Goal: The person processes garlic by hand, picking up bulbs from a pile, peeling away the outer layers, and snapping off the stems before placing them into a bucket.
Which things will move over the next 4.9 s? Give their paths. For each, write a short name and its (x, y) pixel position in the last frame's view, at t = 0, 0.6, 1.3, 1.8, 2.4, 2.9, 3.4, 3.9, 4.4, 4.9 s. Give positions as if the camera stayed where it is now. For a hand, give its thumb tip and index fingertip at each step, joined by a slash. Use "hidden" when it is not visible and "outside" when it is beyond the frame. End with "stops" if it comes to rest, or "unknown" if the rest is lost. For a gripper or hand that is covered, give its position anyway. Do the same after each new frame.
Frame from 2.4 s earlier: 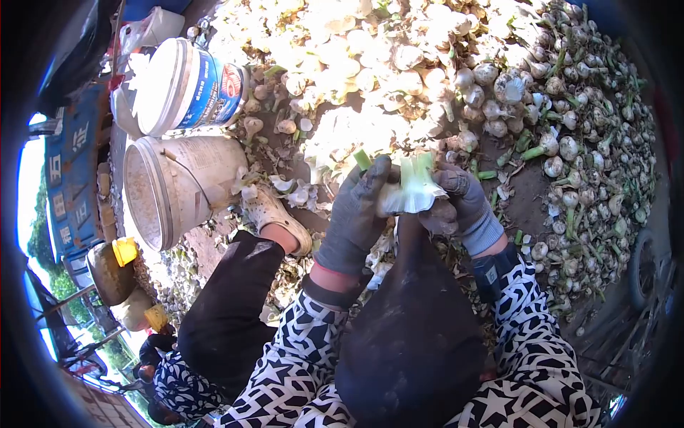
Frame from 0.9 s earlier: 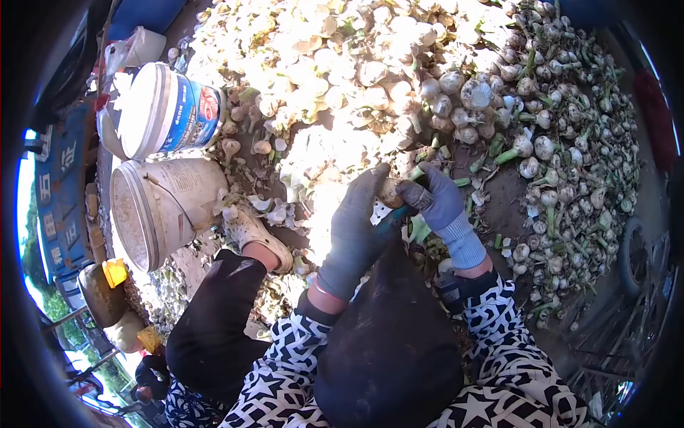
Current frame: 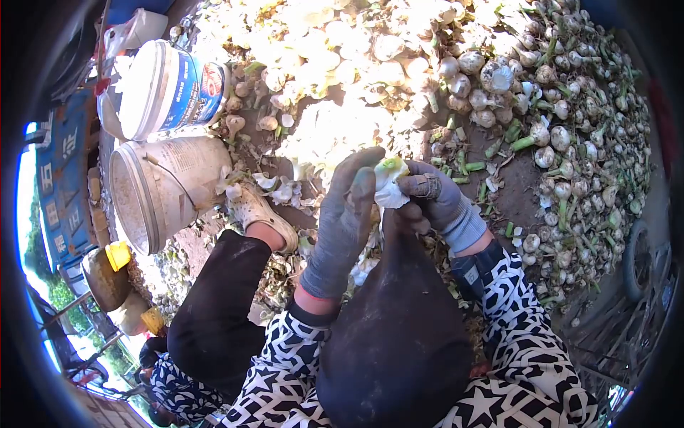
garlic bulb with green stem: (387, 187) (347, 194) (168, 103) hidden hidden hidden hidden hidden hidden hidden
garlic bulb with green stem: hidden hidden hidden (401, 150) (377, 169) (356, 196) (328, 180) (286, 161) hidden hidden
garlic bulb with green stem: hidden hidden hidden hidden hidden hidden hidden (421, 156) (430, 140) (404, 171)
left hand: (374, 169)/(376, 154) (320, 173)/(344, 161) (140, 118)/(173, 81) (404, 182)/(381, 143) (386, 186)/(372, 151) (386, 180)/(381, 139) (307, 152)/(321, 149) (266, 151)/(279, 131) (340, 166)/(337, 147) (415, 190)/(390, 139)
right hand: (407, 177)/(382, 187) (450, 223)/(435, 215) (409, 185)/(409, 175) (405, 150)/(400, 137) (405, 163)/(402, 167) (375, 225)/(361, 228) (431, 196)/(390, 186) (456, 248)/(463, 230) (424, 147)/(440, 140) (407, 162)/(409, 160)

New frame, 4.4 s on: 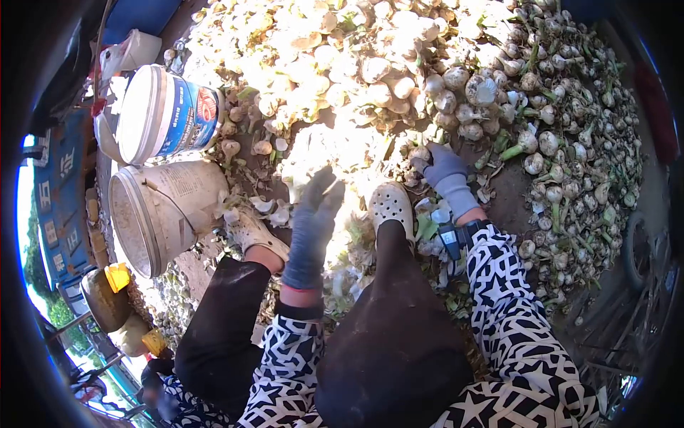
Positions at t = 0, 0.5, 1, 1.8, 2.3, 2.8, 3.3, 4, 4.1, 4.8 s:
garlic bulb with green stem: (420, 157) (394, 191) (375, 193) (369, 206) (360, 211) (362, 191) (370, 212) (367, 215) (365, 214) (362, 219)
left hand: (333, 189)/(330, 171) (406, 208)/(379, 161) (387, 200)/(381, 186) (372, 227)/(375, 192) (346, 216)/(360, 189) (372, 206)/(361, 169) (363, 226)/(371, 182) (373, 223)/(383, 197) (372, 212)/(381, 187) (365, 201)/(373, 189)
right hand: (414, 164)/(430, 157) (396, 182)/(399, 180) (399, 200)/(391, 203) (388, 210)/(381, 219) (437, 179)/(421, 192) (386, 204)/(386, 183) (391, 230)/(398, 206) (396, 222)/(392, 227) (401, 207)/(399, 208) (381, 216)/(390, 220)

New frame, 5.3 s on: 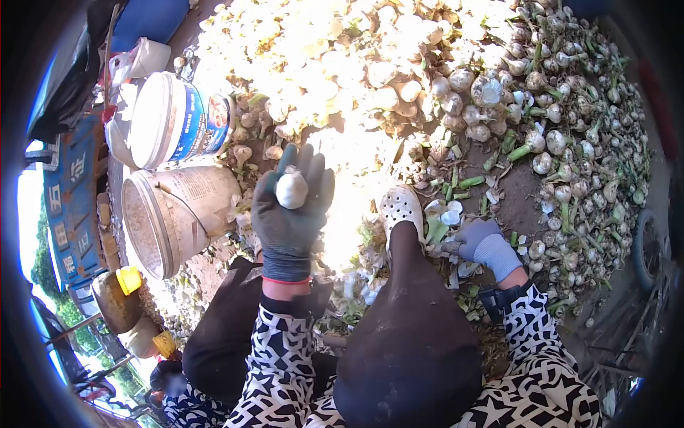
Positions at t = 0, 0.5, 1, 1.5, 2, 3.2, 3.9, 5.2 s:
garlic bulb with green stem: (437, 153) (407, 151) (398, 186) (365, 200) (359, 224) (333, 188) hidden hidden
large white garlic bulb: (486, 91) (486, 91) (486, 91) (486, 91) (486, 91) (486, 91) (489, 90) (377, 199)
left hand: (270, 173)/(289, 148) (384, 194)/(357, 150) (408, 198)/(390, 165) (351, 174)/(362, 173) (374, 208)/(378, 199) (322, 177)/(345, 152) (280, 149)/(310, 141) (345, 156)/(368, 160)
right hand: (450, 243)/(458, 236) (400, 151)/(407, 154) (405, 175)/(404, 174) (393, 198)/(379, 203) (375, 217)/(370, 214) (421, 210)/(424, 216) (483, 102)/(503, 78) (425, 200)/(388, 194)

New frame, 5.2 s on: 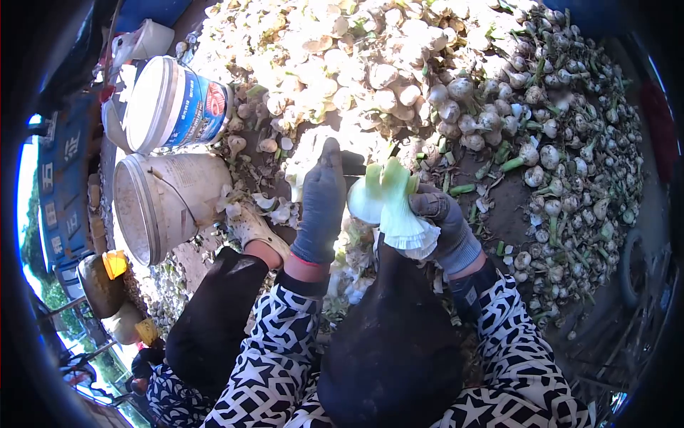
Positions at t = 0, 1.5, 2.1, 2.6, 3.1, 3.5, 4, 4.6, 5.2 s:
large white garlic bulb: (369, 200) (340, 178) (115, 203) hidden hidden hidden hidden hidden hidden
garlic bulb with green stem: (488, 121) (488, 121) (488, 121) (460, 166) (409, 198) (398, 207) (372, 207) (332, 174) (339, 178)
left hand: (341, 155)/(362, 160) (306, 160)/(327, 152) (130, 221)/(151, 195) (443, 194)/(426, 162) (422, 219)/(391, 164) (395, 199)/(389, 175) (366, 177)/(361, 167) (306, 155)/(323, 138) (313, 167)/(331, 158)
right hand: (416, 204)/(380, 196) (401, 225)/(392, 230) (489, 169)/(495, 152) (454, 180)/(479, 157) (423, 193)/(424, 185) (423, 204)/(424, 200) (387, 200)/(370, 196) (448, 254)/(420, 238) (436, 168)/(426, 168)

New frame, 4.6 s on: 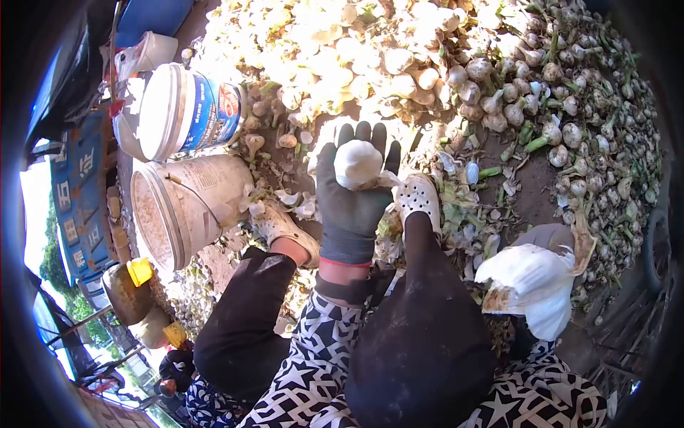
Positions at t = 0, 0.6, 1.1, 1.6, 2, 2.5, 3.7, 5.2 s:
garlic bulb with green stem: (358, 164) (364, 168) (141, 213) hidden hidden hidden hidden hidden
garlic bulb with green stem: (514, 114) (514, 114) (515, 114) (454, 175) (413, 210) (429, 208) (379, 182) (134, 228)
left hand: (329, 146)/(345, 128) (336, 159)/(354, 148) (172, 204)/(200, 174) (459, 195)/(455, 149) (406, 175)/(415, 178) (363, 165)/(385, 171) (357, 167)/(378, 160) (167, 222)/(188, 185)
right hand: (483, 241)/(453, 225) (465, 151)/(455, 151) (518, 111)/(530, 109) (474, 169)/(466, 159) (439, 219)/(424, 212) (469, 188)/(445, 187) (490, 198)/(474, 181) (492, 122)/(509, 119)

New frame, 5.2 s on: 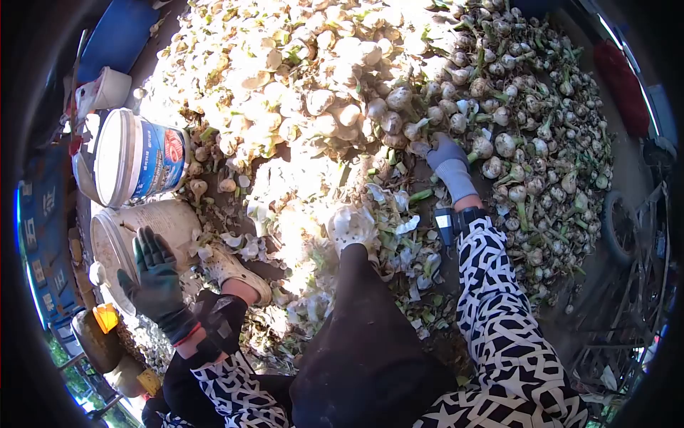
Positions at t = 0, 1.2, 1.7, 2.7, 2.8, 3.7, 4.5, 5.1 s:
garlic bulb with green stem: (420, 148) (315, 240) (304, 256) (262, 239) (283, 238) (268, 226) (286, 241) (296, 253)
left hand: (123, 268)/(139, 233) (315, 222)/(319, 206) (321, 242)/(319, 228) (235, 214)/(256, 189) (254, 213)/(283, 189) (251, 217)/(271, 198) (281, 229)/(294, 212) (281, 236)/(293, 218)
right hand: (416, 148)/(434, 142) (351, 231)/(338, 234) (391, 221)/(365, 228) (364, 274)/(355, 242) (338, 249)/(331, 206) (329, 255)/(325, 264) (310, 241)/(320, 232) (331, 236)/(342, 234)

